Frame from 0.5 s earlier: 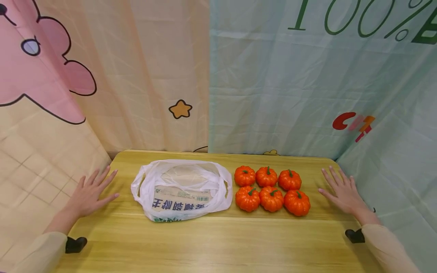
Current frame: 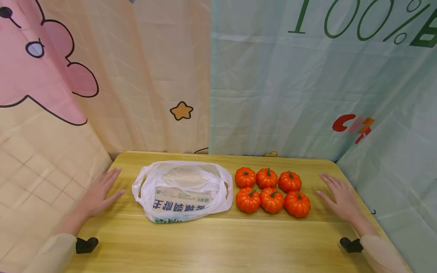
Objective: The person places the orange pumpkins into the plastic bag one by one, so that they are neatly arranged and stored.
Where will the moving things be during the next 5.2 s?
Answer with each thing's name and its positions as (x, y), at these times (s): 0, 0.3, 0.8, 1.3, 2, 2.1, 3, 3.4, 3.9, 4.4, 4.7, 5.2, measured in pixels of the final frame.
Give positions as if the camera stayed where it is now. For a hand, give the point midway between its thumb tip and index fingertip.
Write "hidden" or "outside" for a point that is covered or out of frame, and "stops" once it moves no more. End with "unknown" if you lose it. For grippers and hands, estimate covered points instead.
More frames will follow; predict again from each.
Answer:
small orange pumpkin: (298, 204) (298, 204) (298, 204) (298, 204) (297, 204) (297, 204) (297, 203) (297, 204) (301, 200) (301, 194) (292, 192) (272, 187)
left hand: (119, 181) (122, 181) (130, 177) (139, 178) (146, 183) stops
right hand: (319, 184) (315, 187) (310, 189) (306, 193) (298, 199) (298, 199) (297, 202) (298, 202) (302, 198) (300, 193) (292, 191) (272, 186)

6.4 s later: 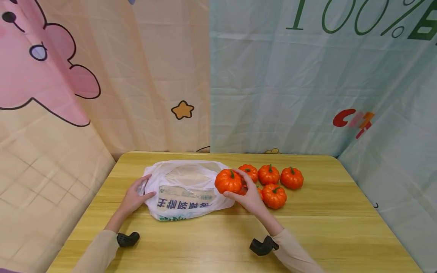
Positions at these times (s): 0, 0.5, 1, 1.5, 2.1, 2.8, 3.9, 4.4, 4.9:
small orange pumpkin: (229, 182) (208, 185) (195, 183) (183, 176) (176, 174) (171, 176) stops
right hand: (227, 181) (206, 184) (192, 182) (180, 176) (172, 174) (167, 175) (172, 177) (175, 175) (184, 173)

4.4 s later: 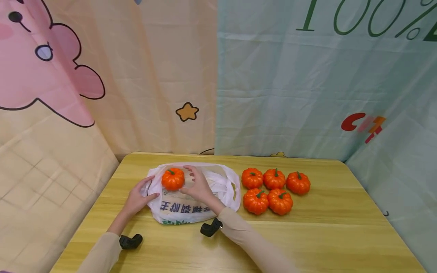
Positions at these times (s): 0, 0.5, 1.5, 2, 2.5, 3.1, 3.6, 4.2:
right hand: (179, 178) (188, 177) (224, 188) (258, 192) (293, 196) (311, 189) (307, 182) (301, 181)

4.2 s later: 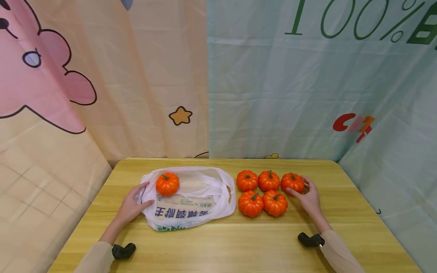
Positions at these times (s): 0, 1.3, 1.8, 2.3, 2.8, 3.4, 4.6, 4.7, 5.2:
small orange pumpkin: (293, 184) (293, 184) (295, 183) (293, 182) (286, 181) (264, 182) (214, 187) (211, 186) (198, 180)
right hand: (296, 182) (295, 183) (297, 182) (295, 180) (288, 179) (264, 181) (214, 186) (211, 185) (198, 179)

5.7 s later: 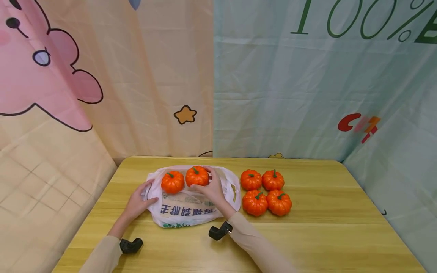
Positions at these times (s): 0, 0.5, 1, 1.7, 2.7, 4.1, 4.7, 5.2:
right hand: (195, 176) (193, 178) (193, 179) (192, 180) (193, 181) (230, 180) (248, 185) (270, 191)

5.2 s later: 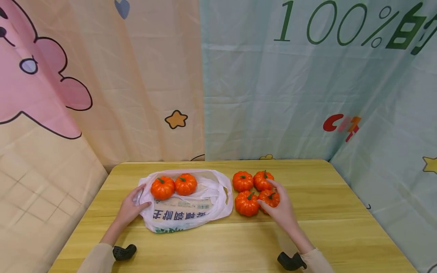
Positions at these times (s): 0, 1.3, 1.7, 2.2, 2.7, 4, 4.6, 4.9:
small orange pumpkin: (270, 200) (270, 200) (270, 202) (270, 202) (270, 202) (274, 191) (254, 189) (242, 187)
right hand: (261, 191) (273, 204) (272, 203) (271, 201) (271, 202) (274, 192) (255, 190) (241, 190)

